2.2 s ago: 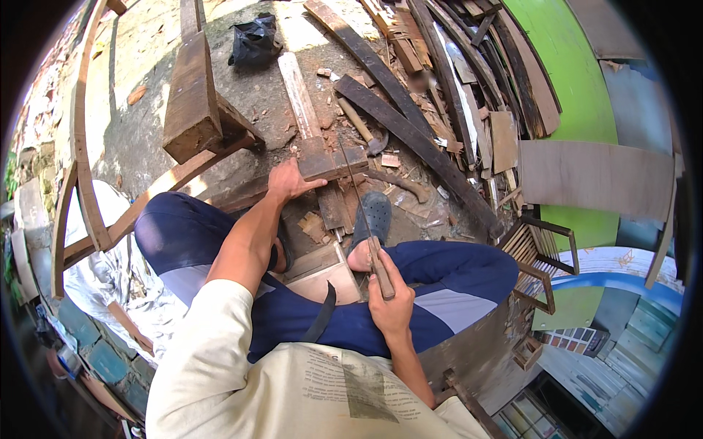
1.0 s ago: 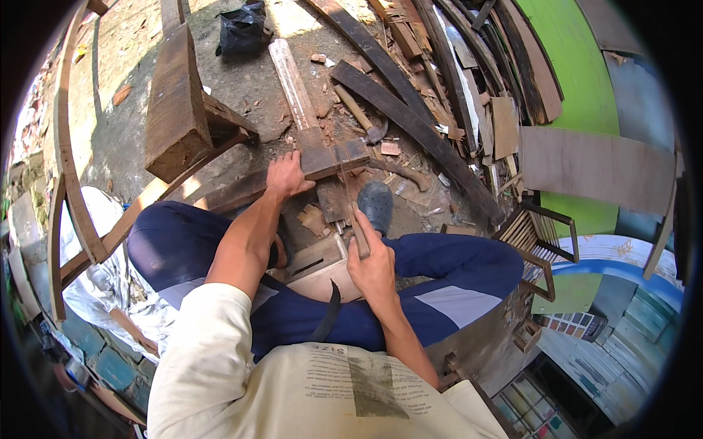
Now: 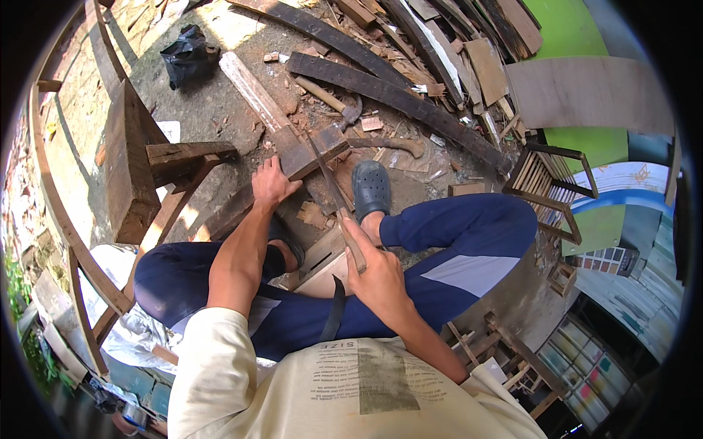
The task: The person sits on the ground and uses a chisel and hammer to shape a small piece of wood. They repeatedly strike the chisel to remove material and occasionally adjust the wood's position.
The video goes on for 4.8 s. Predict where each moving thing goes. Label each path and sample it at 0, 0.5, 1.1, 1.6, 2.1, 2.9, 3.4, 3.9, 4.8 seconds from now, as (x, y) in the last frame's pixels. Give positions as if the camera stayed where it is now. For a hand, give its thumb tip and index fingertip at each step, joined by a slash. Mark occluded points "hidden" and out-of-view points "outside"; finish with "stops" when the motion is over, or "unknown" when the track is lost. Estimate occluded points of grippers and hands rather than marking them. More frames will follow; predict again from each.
hand saw with wooden handle: (338, 203) (323, 172) (345, 202) (331, 169) (352, 205) (352, 211) (331, 171) (339, 200) (333, 177)
right hand: (347, 250)/(346, 217) (334, 214)/(330, 180) (351, 249)/(353, 213) (337, 213)/(338, 180) (360, 255)/(360, 223) (363, 265)/(365, 232) (346, 211)/(345, 183) (363, 257)/(357, 221) (344, 226)/(341, 186)

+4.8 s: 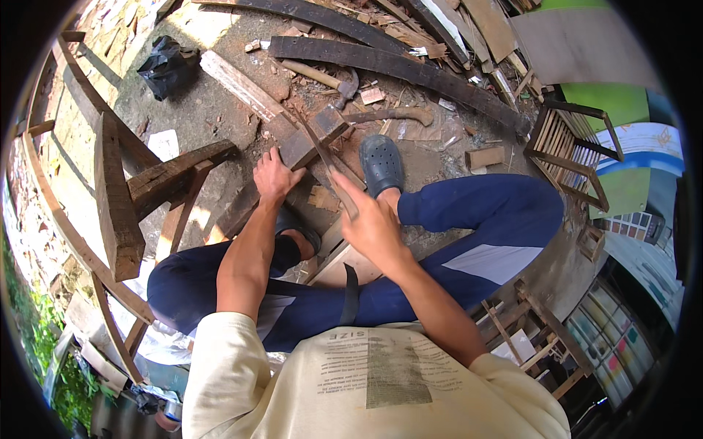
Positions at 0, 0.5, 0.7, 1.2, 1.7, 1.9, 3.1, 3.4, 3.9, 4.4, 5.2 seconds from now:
hand saw with wooden handle: (327, 165) (339, 187) (339, 176) (327, 162) (333, 192) (327, 179) (332, 166) (341, 166) (339, 174) (343, 194) (331, 158)
dark brown wooden beam: (281, 168) (278, 169) (278, 167) (275, 165) (277, 168) (278, 170) (264, 169) (271, 168) (280, 171) (287, 167) (288, 164)
left hand: (304, 174)/(276, 154) (300, 171)/(273, 153) (301, 173)/(273, 155) (300, 169)/(274, 148) (304, 167)/(278, 146) (307, 166)/(281, 148) (291, 165)/(262, 154) (304, 160)/(265, 156) (313, 152)/(277, 155) (314, 150)/(276, 151) (312, 156)/(277, 159)
right hand: (347, 214)/(338, 172) (368, 243)/(355, 198) (365, 229)/(352, 188) (344, 194)/(338, 162) (351, 231)/(349, 196) (343, 209)/(340, 178) (339, 222)/(335, 182) (357, 207)/(352, 171) (368, 225)/(370, 183) (366, 229)/(362, 190) (340, 194)/(339, 158)

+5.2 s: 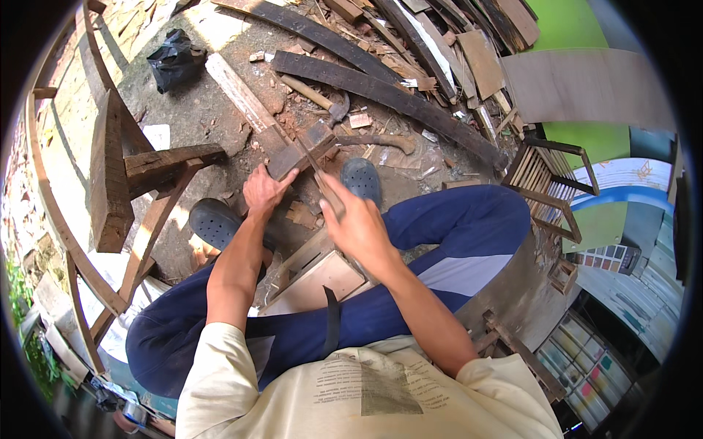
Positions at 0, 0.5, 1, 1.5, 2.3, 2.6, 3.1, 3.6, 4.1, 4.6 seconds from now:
hand saw with wooden handle: (317, 172) (336, 203) (324, 178) (335, 199) (334, 197) (320, 184) (333, 203) (319, 172) (344, 209) (316, 165)
right hand: (322, 207)/(325, 174) (340, 239)/(344, 202) (331, 214)/(334, 184) (342, 232)/(345, 199) (351, 258)/(358, 218) (326, 226)/(330, 193) (341, 245)/(345, 213) (324, 210)/(328, 180) (359, 269)/(365, 228) (321, 199)/(325, 175)

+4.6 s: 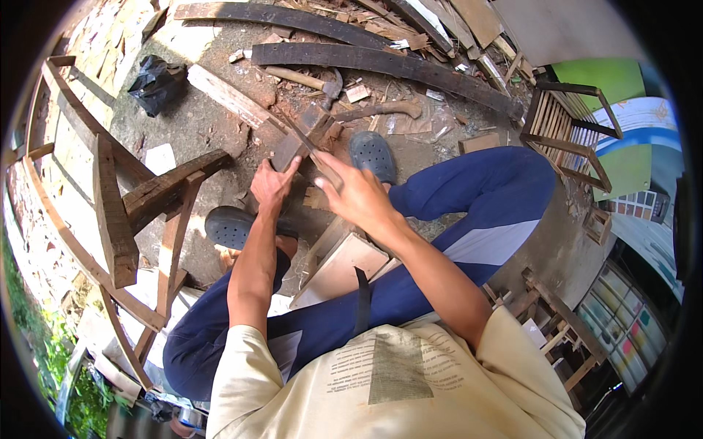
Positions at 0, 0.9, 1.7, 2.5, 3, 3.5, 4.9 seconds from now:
hand saw with wooden handle: (312, 151) (343, 192) (333, 184) (316, 159) (362, 212) (314, 154) (313, 150)
right hand: (323, 185)/(324, 159) (359, 229)/(356, 196) (349, 218)/(347, 188) (342, 202)/(341, 170) (372, 241)/(369, 205) (340, 203)/(336, 171) (334, 195)/(331, 164)

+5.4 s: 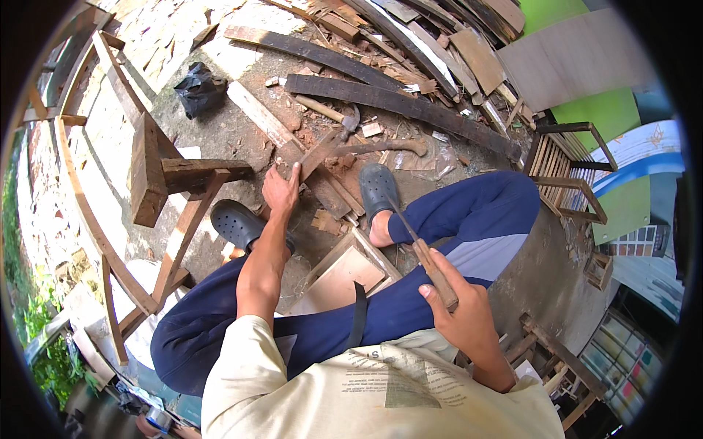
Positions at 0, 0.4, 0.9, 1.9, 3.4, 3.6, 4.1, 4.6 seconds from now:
hand saw with wooden handle: (417, 244) (428, 243) (407, 161) (408, 153) (386, 162) stops
dark brown wooden beam: (290, 179) (291, 181) (276, 191) (287, 185) (295, 208) (294, 205) (290, 201) (291, 194)
machete with wooden handle: (386, 145) (386, 145) (386, 145) (386, 145) (386, 150) (384, 145) (349, 122) (344, 149)
left hand: (299, 163)/(275, 165) (379, 201)/(371, 191) (271, 193)/(255, 175) (312, 183)/(286, 173) (312, 213)/(288, 189) (308, 213)/(286, 186) (305, 206)/(285, 184) (299, 208)/(284, 184)
right hand: (426, 291)/(434, 255) (449, 273)/(460, 240) (415, 149)/(418, 127) (452, 139)/(447, 141) (413, 154)/(408, 141) (410, 149)/(405, 137) (398, 147)/(405, 140) (360, 182)/(368, 182)

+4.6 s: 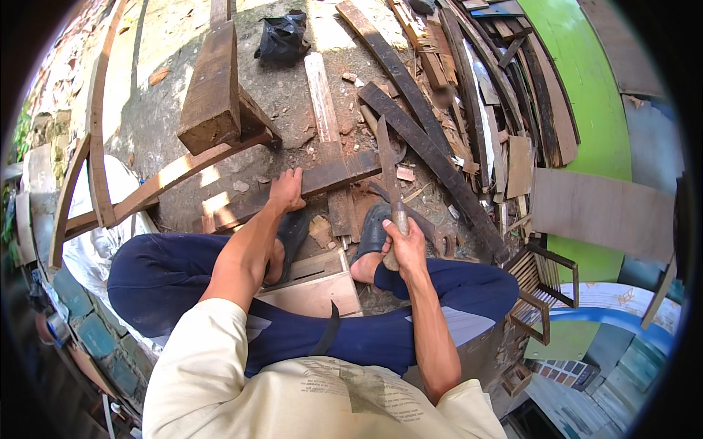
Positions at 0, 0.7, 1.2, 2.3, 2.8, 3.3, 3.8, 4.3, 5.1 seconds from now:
machete with wooden handle: (390, 184) (375, 176) (372, 162) (382, 147) (360, 172) (397, 138) (378, 166) (376, 157) (363, 181)
left hand: (300, 204)/(299, 174) (314, 203)/(298, 182) (315, 204)/(299, 187) stops
right hand: (385, 219)/(389, 222) (363, 211)/(368, 211) (362, 204)/(368, 205) (362, 203)/(370, 201) (361, 208)/(369, 202) (374, 193)/(379, 194) (370, 197)/(371, 199) (364, 198)/(367, 200) (358, 212)/(361, 215)

